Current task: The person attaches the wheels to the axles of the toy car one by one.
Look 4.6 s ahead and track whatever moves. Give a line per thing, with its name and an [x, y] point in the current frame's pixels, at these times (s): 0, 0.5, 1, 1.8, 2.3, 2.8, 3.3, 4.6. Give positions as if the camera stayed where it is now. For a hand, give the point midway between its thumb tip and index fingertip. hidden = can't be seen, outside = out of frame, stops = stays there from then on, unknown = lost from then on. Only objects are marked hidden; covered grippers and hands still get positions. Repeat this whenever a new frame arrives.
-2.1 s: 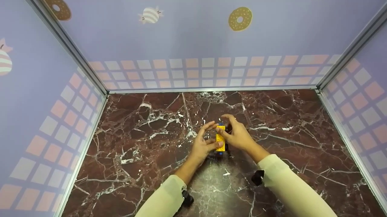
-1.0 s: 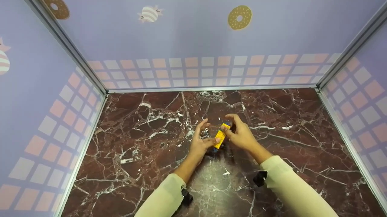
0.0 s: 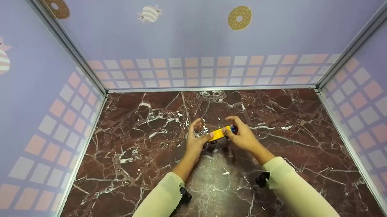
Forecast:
left hand: [205, 124] [204, 122] [205, 122] [210, 125] [212, 126] [213, 126] [214, 129] [211, 131]
right hand: [222, 123] [220, 128] [217, 132] [215, 134] [214, 133] [215, 131] [215, 131] [227, 135]

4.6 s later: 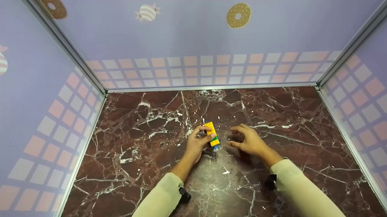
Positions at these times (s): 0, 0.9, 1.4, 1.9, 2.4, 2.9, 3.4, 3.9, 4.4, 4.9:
small black wheel: [235, 133] [235, 132] [235, 132] [235, 131] [236, 131] [236, 128] [232, 125] [225, 126] [222, 126] [220, 127]
right hand: [226, 134] [231, 130] [230, 130] [232, 130] [232, 129] [233, 125] [228, 122] [222, 124] [219, 125] [219, 125]

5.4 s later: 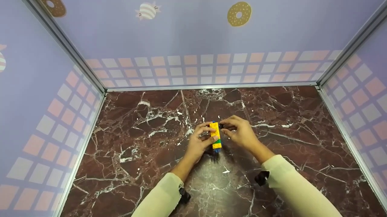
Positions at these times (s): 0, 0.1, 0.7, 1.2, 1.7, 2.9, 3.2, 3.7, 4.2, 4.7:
right hand: [219, 124] [218, 124] [218, 125] [217, 125] [217, 125] [228, 124] [235, 124] [240, 126] [241, 129] [243, 129]

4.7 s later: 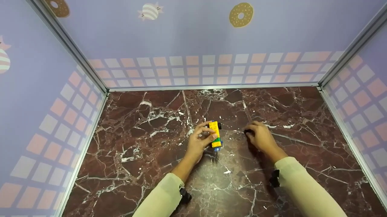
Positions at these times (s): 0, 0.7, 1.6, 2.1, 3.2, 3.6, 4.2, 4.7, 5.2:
small black wheel: [247, 131] [244, 130] [236, 133] [229, 135] [225, 139] stops
right hand: [244, 129] [241, 128] [232, 131] [226, 133] [222, 138] stops

